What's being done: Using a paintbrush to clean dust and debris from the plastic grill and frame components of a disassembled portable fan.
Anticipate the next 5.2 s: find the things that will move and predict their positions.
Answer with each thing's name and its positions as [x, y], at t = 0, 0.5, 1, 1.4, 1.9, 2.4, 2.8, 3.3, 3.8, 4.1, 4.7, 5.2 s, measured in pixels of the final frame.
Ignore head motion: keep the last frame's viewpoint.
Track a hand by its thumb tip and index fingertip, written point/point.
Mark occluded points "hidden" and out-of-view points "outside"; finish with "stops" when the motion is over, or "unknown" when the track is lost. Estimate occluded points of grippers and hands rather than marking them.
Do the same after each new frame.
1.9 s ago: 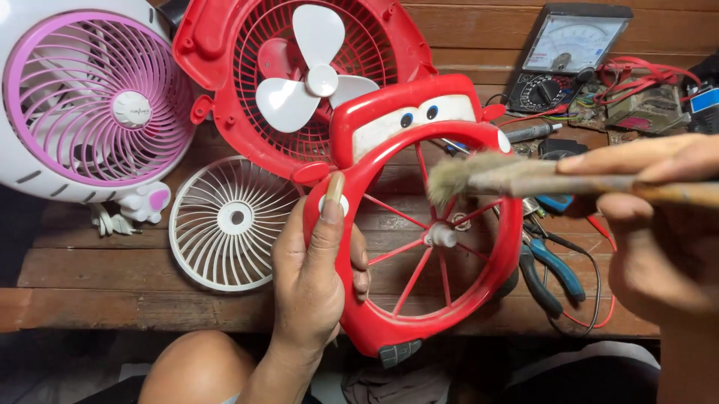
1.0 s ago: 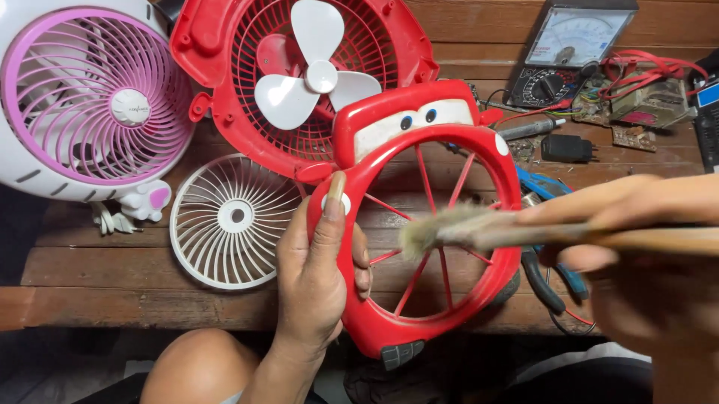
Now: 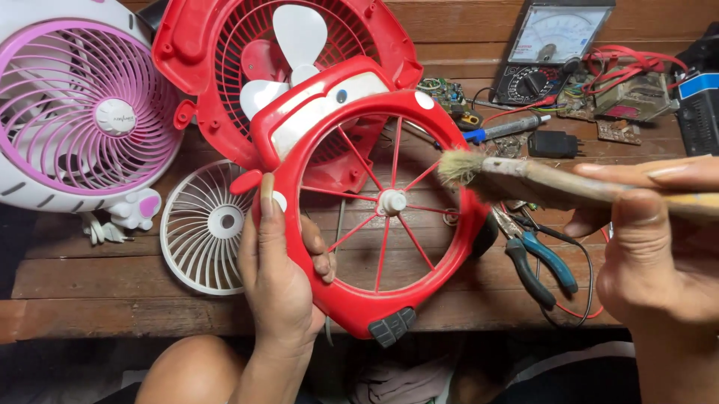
red car-shaped fan front grill: [376, 202] [373, 192] [370, 192] [380, 196] [379, 199] [408, 225] [422, 228] [434, 208] [444, 226] [403, 238] [358, 158] [369, 151]
wooden paintbrush with red tip: [579, 189] [553, 200] [540, 190] [470, 267] [551, 244] [587, 231] [583, 239] [600, 249] [633, 208] [601, 187] [580, 219] [537, 200]
left hand: [268, 204]/[273, 171] [267, 212]/[273, 177] [267, 212]/[272, 180] [285, 217]/[287, 183] [280, 222]/[281, 186] [291, 221]/[303, 184] [290, 218]/[294, 180] [293, 219]/[292, 182] [246, 306]/[329, 244] [335, 341]/[336, 288] [311, 236]/[330, 227] [337, 251]/[343, 222]
right hand: [640, 197]/[655, 177] [563, 175]/[589, 183] [534, 174]/[566, 176] [453, 269]/[468, 260] [555, 268]/[566, 248] [545, 186]/[532, 173] [526, 216]/[521, 216] [552, 210]/[570, 214] [543, 191]/[575, 157] [484, 219]/[508, 156] [684, 180]/[594, 162] [601, 220]/[578, 187]

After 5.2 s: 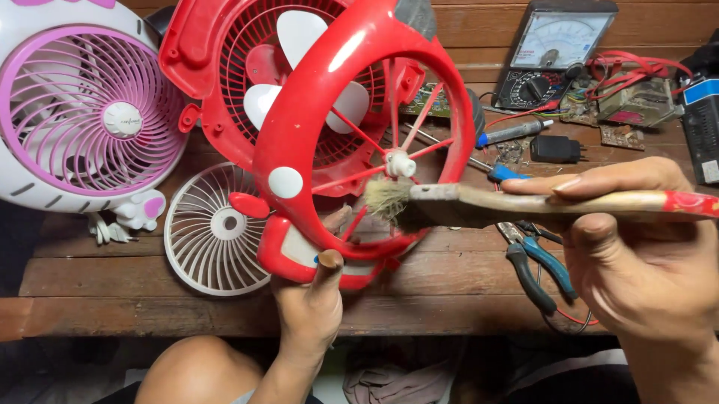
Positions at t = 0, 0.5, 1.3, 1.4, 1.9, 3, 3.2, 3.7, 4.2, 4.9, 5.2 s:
red car-shaped fan front grill: [368, 155] [373, 156] [365, 153] [362, 154] [392, 159] [377, 153] [370, 152] [369, 163] [354, 157] [362, 143] [376, 149]
wooden paintbrush with red tip: [534, 205] [479, 225] [511, 233] [550, 207] [479, 226] [472, 229] [486, 214] [479, 229] [489, 206] [474, 248] [511, 227]
left hand: [336, 254]/[343, 224] [334, 268]/[346, 230] [335, 262]/[350, 229] [334, 266]/[351, 248] [365, 273]/[350, 252] [352, 258]/[356, 239] [351, 255]/[353, 237] [341, 247]/[346, 233] [334, 248]/[334, 233] [343, 267]/[353, 236] [357, 277]/[361, 227]
right hand: [596, 226]/[574, 192] [505, 238]/[489, 216] [506, 256]/[522, 230] [531, 211]/[564, 197] [464, 242]/[467, 212] [468, 237]/[483, 225] [497, 209]/[516, 194] [469, 246]/[472, 222] [483, 225]/[491, 202] [490, 223]/[501, 224] [562, 195]/[562, 198]

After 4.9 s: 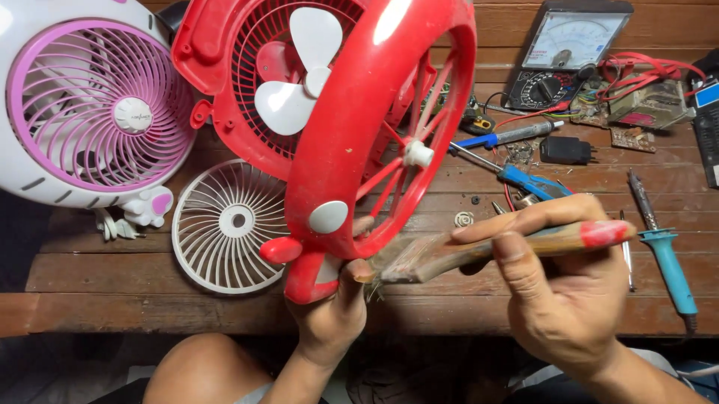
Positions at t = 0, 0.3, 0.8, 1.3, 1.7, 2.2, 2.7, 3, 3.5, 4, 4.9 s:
red car-shaped fan front grill: [380, 141] [393, 148] [369, 139] [365, 142] [368, 148] [380, 154] [386, 151] [390, 148] [400, 150] [381, 150] [379, 154]
wooden paintbrush with red tip: [494, 249] [531, 228] [540, 224] [528, 228] [530, 238] [454, 256] [493, 247] [492, 233] [538, 212] [578, 181] [596, 157]
left hand: [360, 265]/[368, 235] [372, 277]/[375, 226] [355, 257]/[360, 217] [348, 257]/[351, 218] [350, 251]/[345, 224] [376, 244]/[365, 228] [374, 245]/[368, 224] [376, 263]/[363, 246] [374, 280]/[384, 250] [368, 253]/[365, 225] [354, 252]/[358, 231]
right hand: [512, 224]/[521, 226] [586, 198]/[585, 201] [571, 201]/[592, 202] [537, 210]/[562, 213] [516, 223]/[527, 230] [441, 276]/[463, 257] [463, 266]/[492, 246] [484, 256]/[498, 230] [536, 221]/[561, 210] [562, 194]/[583, 195] [585, 181]/[610, 172]

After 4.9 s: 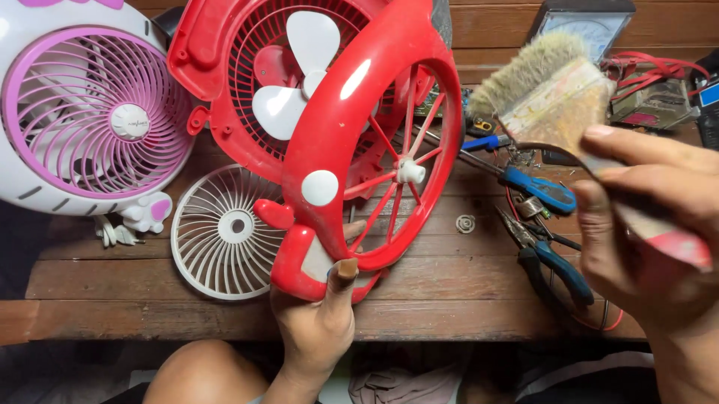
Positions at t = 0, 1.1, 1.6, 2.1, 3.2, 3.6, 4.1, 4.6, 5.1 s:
red car-shaped fan front grill: [374, 157] [384, 156] [325, 156] [362, 165] [370, 170] [384, 172] [371, 165] [395, 175] [373, 164]
wooden paintbrush with red tip: [595, 157] [534, 221] [569, 190] [579, 185] [578, 182] [516, 215] [551, 196] [585, 197] [575, 188]
left hand: [349, 258]/[355, 236] [369, 309]/[363, 220] [357, 289]/[362, 248] [384, 284]/[396, 302] [382, 286]/[392, 303] [396, 290]/[401, 307] [387, 286]/[395, 303] [389, 290]/[404, 303] [385, 278]/[393, 290]
right hand: [585, 182]/[610, 173] [514, 149]/[498, 169] [608, 139]/[552, 151] [570, 180]/[594, 164] [543, 197]/[580, 181] [501, 225]/[507, 214] [531, 213]/[566, 195] [552, 203]/[586, 193] [535, 208]/[559, 200]

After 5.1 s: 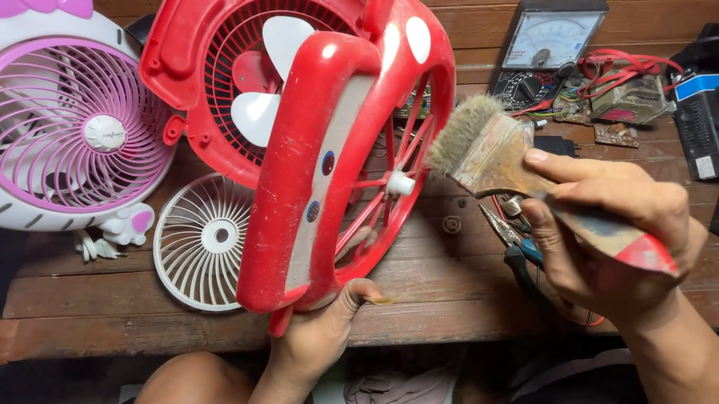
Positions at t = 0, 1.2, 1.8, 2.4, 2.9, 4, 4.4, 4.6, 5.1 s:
red car-shaped fan front grill: [354, 171] [366, 185] [354, 175] [342, 168] [344, 165] [343, 163] [347, 159] [358, 162] [350, 164]
wooden paintbrush with red tip: [550, 189] [549, 176] [468, 221] [541, 192] [521, 209] [493, 213] [466, 237] [537, 208] [464, 262]
left hand: [370, 285]/[379, 296] [379, 303]/[394, 310] [378, 290]/[383, 295] [368, 289]/[377, 293] [350, 287]/[372, 309] [363, 282]/[359, 315] [363, 274]/[371, 306] [366, 271]/[374, 302] [368, 277]/[364, 311]
right hand: [513, 210]/[535, 201] [507, 167]/[533, 163] [457, 214]/[463, 212] [506, 191]/[524, 179] [483, 213]/[491, 197] [493, 209]/[466, 208] [483, 253]/[443, 238] [504, 203]/[489, 202] [452, 260]/[435, 247]

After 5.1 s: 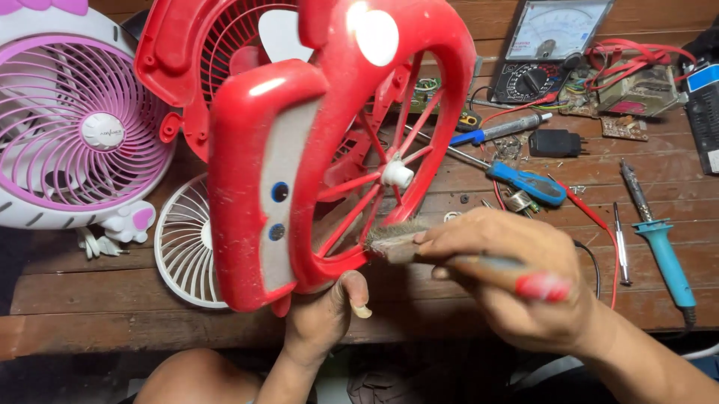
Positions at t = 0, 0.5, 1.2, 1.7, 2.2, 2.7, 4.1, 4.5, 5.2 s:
red car-shaped fan front grill: [348, 160] [348, 154] [343, 155] [350, 156] [380, 172] [361, 166] [516, 251] [480, 232] [385, 212]
wooden paintbrush with red tip: [463, 260] [494, 254] [484, 267] [562, 208] [508, 193] [485, 232] hidden [644, 203] [634, 173]
left hand: [366, 275]/[363, 309] [366, 267]/[376, 297] [365, 267]/[372, 297] [366, 270]/[378, 291] [379, 294]/[396, 314] [373, 284]/[382, 309] [445, 311]/[460, 292] [366, 275]/[377, 241] [297, 233]/[325, 223]
right hand: [451, 258]/[434, 245] [463, 263]/[448, 248] [454, 256]/[444, 241] [539, 208]/[558, 187] [475, 203]/[480, 198] [461, 223]/[462, 211] unknown

